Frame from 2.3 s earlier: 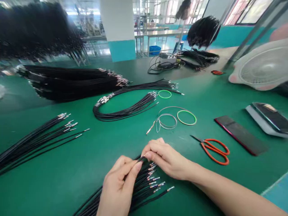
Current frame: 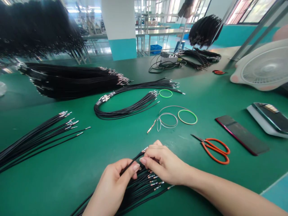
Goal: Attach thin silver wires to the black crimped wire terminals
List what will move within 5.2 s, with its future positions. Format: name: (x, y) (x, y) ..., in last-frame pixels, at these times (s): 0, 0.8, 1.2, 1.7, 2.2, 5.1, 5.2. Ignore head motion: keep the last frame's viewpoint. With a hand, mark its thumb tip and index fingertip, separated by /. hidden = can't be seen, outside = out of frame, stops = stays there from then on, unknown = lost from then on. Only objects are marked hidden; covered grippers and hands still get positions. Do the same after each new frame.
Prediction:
straight bundle of black crimped wires: (130, 187) (130, 184) (129, 185) (130, 183) (130, 184) outside outside
left hand: (139, 163)/(135, 178) (131, 156)/(131, 158) (133, 157)/(132, 162) (138, 162)/(135, 174) (137, 161)/(135, 171) (12, 174)/(16, 166) unknown
right hand: (141, 158)/(150, 169) (146, 143)/(147, 150) (145, 146)/(149, 157) (149, 144)/(150, 152) (147, 150)/(153, 160) (132, 134)/(135, 122) (132, 135)/(135, 122)

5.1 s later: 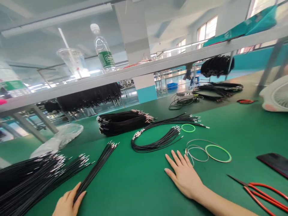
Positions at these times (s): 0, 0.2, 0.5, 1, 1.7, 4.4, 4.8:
straight bundle of black crimped wires: (86, 183) (81, 189) (81, 189) (81, 189) (77, 190) (87, 178) (87, 178)
loose bundle of black crimped wires: (47, 188) (47, 188) (47, 188) (14, 215) (77, 166) stops
thin silver wire with copper tip and green coil: (194, 141) (194, 141) (194, 141) (194, 141) (194, 141) (171, 161) (168, 167)
translucent white looped strip: (198, 154) (198, 154) (198, 154) (198, 154) (198, 154) (179, 184) (185, 207)
right hand: (163, 168)/(165, 155) (163, 169)/(165, 155) (165, 172)/(166, 158) (173, 179)/(169, 165) (167, 173)/(168, 158) (189, 178)/(197, 191) (194, 203)/(200, 206)

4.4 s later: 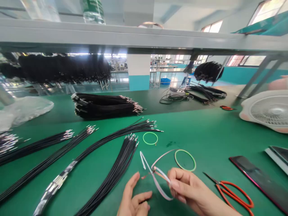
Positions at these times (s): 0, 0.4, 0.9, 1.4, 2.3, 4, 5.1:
thin silver wire with copper tip and green coil: (158, 160) (151, 164) (150, 163) (147, 166) (141, 170) (133, 183) (135, 177)
translucent white looped strip: (158, 181) (159, 204) (152, 215) outside (151, 205) hidden (29, 190)
right hand: (172, 179)/(175, 190) (171, 204)/(175, 204) (168, 212)/(172, 211) (160, 202)/(157, 202) (157, 209)/(166, 206) (159, 175)/(164, 185) (153, 190)/outside

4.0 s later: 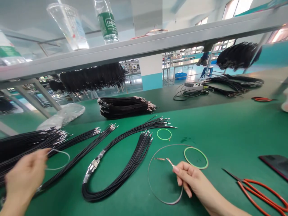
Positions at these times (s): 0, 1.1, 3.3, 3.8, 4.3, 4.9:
right hand: (172, 164)/(179, 175) (167, 177)/(168, 203) (177, 173)/(174, 170) (179, 169)/(174, 166) (180, 177)/(179, 172) (179, 200)/(181, 190)

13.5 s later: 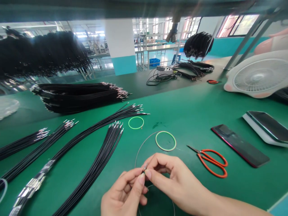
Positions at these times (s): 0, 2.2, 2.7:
right hand: (146, 170)/(149, 177) (148, 173)/(157, 183) (147, 174)/(158, 182)

